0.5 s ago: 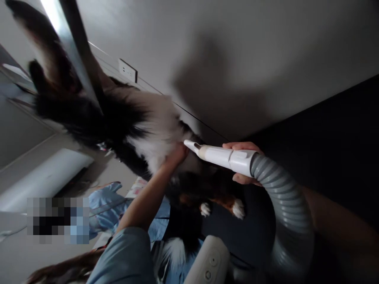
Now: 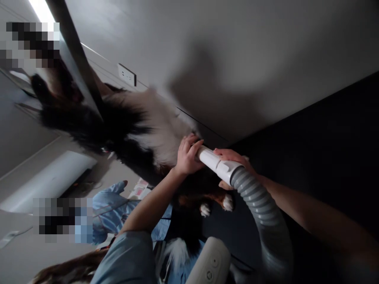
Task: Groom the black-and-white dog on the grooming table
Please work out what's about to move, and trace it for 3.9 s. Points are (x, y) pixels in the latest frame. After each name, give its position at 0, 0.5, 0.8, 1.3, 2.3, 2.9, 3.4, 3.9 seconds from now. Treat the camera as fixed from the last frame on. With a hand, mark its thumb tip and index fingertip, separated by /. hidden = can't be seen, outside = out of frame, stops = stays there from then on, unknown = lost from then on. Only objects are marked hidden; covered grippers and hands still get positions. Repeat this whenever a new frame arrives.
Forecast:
white pet dryer nozzle with gray hose: (214, 162) (220, 140) (221, 148) (218, 148) (218, 151) (215, 152) (222, 151) (222, 151)
left hand: (205, 156)/(198, 143) (198, 138)/(194, 127) (177, 152)/(179, 149) (178, 159)/(179, 159) (179, 163)/(180, 161) (187, 170)/(188, 165) (211, 181)/(206, 178) (202, 150)/(203, 150)
right hand: (218, 185)/(220, 158) (236, 157)/(229, 138) (243, 160)/(230, 142) (239, 158)/(229, 141) (241, 158)/(229, 145) (237, 160)/(224, 147) (244, 158)/(231, 145) (246, 159)/(231, 147)

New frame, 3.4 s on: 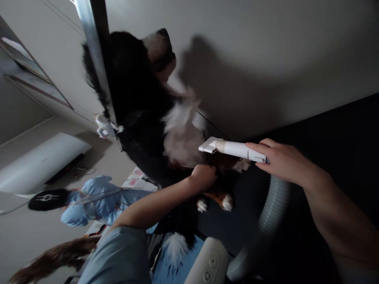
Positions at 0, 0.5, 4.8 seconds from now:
white pet dryer nozzle with gray hose: (235, 149) (234, 150) (228, 163)
left hand: (218, 179)/(212, 176) (208, 147)/(209, 146) unknown
right hand: (259, 159)/(245, 145) (260, 160)/(246, 146) (250, 171)/(235, 157)

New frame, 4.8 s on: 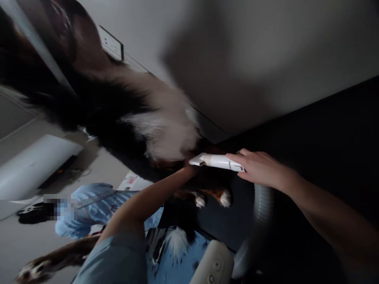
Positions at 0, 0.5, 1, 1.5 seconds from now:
white pet dryer nozzle with gray hose: (220, 162) (221, 156) (220, 150) (221, 154)
right hand: (242, 169)/(227, 155) (243, 166)/(229, 153) (243, 163)/(230, 147) (244, 166)/(230, 151)

